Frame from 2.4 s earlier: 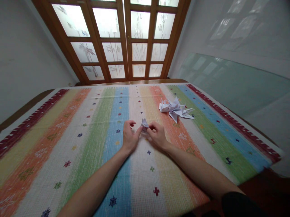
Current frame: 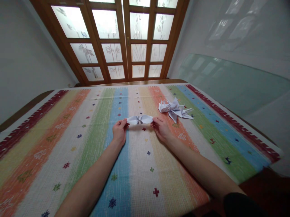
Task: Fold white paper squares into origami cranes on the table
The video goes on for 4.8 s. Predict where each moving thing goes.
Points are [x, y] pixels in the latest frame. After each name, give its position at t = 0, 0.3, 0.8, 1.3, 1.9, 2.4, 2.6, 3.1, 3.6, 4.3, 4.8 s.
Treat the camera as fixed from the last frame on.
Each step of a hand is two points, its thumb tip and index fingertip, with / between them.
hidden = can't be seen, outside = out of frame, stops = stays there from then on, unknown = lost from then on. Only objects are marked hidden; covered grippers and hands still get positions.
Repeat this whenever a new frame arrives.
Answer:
white origami paper crane: [140, 120] [139, 119] [136, 126] [143, 138] [142, 138] [141, 137] [141, 137] [140, 133] [143, 127] [141, 125] [160, 109]
left hand: [126, 119]/[124, 123] [132, 121]/[127, 118] [136, 123]/[135, 124] [147, 132]/[144, 136] [147, 133]/[146, 135] [144, 131]/[144, 131] [144, 130]/[145, 132] [140, 126]/[141, 127] [135, 123]/[131, 119] [130, 119]/[126, 122] [127, 118]/[128, 124]
right hand: [153, 118]/[153, 121] [148, 122]/[146, 124] [144, 131]/[143, 131] [145, 130]/[142, 123] [147, 131]/[144, 131] [147, 130]/[145, 133] [147, 131]/[146, 133] [143, 128]/[146, 126] [145, 132]/[147, 127] [149, 122]/[147, 119] [168, 112]/[171, 112]

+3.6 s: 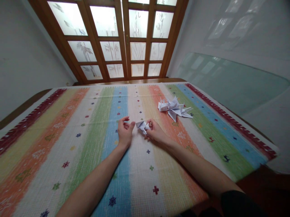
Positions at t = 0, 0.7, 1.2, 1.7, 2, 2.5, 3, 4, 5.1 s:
white origami paper crane: [142, 126] [141, 124] [160, 108] [160, 108] [160, 108] [160, 108] [160, 108] [140, 123] [139, 126]
left hand: [134, 122]/[130, 118] [129, 118]/[125, 121] [126, 117]/[127, 123] [96, 113]/[101, 112] [124, 142]/[124, 120] unknown
right hand: [144, 131]/[146, 125] [148, 121]/[147, 118] [167, 111]/[171, 111] [183, 104]/[183, 103] [154, 151]/[145, 127] unknown

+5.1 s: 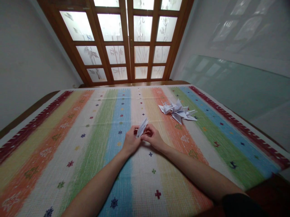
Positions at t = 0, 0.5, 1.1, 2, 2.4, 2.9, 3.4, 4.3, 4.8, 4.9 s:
white origami paper crane: [142, 128] [144, 125] [144, 125] [146, 123] [152, 120] [142, 131] [142, 133] [146, 127] [143, 130] [142, 132]
left hand: [146, 135]/[141, 129] [145, 134]/[145, 128] [142, 131]/[141, 130] [145, 135]/[145, 132] [144, 132]/[144, 132] [145, 135]/[138, 121] [147, 139]/[140, 123] [148, 137]/[144, 132] [144, 132]/[139, 127] [144, 131]/[139, 128]
right hand: [140, 136]/[144, 132] [141, 135]/[145, 131] [144, 131]/[147, 127] [147, 127]/[150, 124] [153, 122]/[158, 120] [145, 130]/[146, 130] [143, 132]/[145, 133] [149, 123]/[153, 128] [142, 132]/[145, 128] [142, 133]/[145, 127]

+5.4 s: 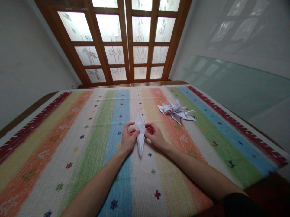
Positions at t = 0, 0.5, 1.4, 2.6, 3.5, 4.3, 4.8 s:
left hand: [141, 130]/[134, 124] [140, 130]/[138, 124] [143, 134]/[142, 132] [144, 134]/[138, 138] [139, 129]/[134, 130] [136, 129]/[137, 124] [141, 135]/[141, 123]
right hand: [142, 133]/[144, 128] [144, 130]/[142, 130] [146, 129]/[145, 128] [142, 134]/[145, 131] [143, 130]/[147, 129] [148, 127]/[146, 126] [144, 130]/[147, 126]

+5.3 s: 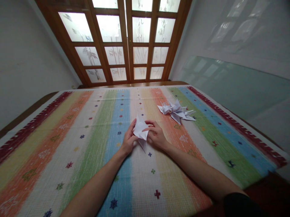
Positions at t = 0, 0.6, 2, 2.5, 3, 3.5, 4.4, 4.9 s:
left hand: [138, 137]/[137, 120] [140, 130]/[138, 129] [135, 130]/[140, 130] [138, 131]/[135, 130] [140, 133]/[135, 130] [140, 132]/[140, 125] [141, 132]/[140, 132] [137, 130]/[132, 121]
right hand: [144, 132]/[142, 133] [142, 135]/[146, 119] [149, 132]/[145, 128] [145, 133]/[147, 126] [146, 134]/[147, 127] [147, 129]/[147, 125] [145, 130]/[146, 130] [144, 130]/[145, 126]

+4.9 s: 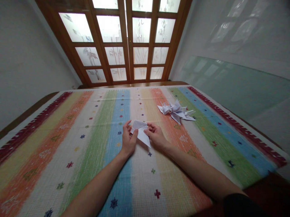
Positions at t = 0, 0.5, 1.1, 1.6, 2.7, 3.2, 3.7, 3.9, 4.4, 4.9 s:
white origami paper crane: [141, 131] [144, 129] [141, 125] [139, 129] [143, 125] [144, 126] [147, 128] [146, 129] [143, 120] [143, 129]
left hand: [137, 130]/[132, 121] [142, 135]/[143, 127] [137, 131]/[140, 129] [134, 131]/[133, 129] [131, 127]/[129, 128] [139, 133]/[141, 127] [142, 140]/[143, 142] [143, 143]/[144, 142] [135, 130]/[135, 131] [131, 124]/[129, 123]
right hand: [144, 130]/[145, 126] [150, 123]/[145, 125] [150, 131]/[141, 126] [145, 129]/[144, 120] [152, 123]/[153, 123] [152, 123]/[153, 125] [157, 119]/[159, 120] [158, 120]/[159, 120] [161, 121]/[162, 121] [152, 124]/[151, 124]

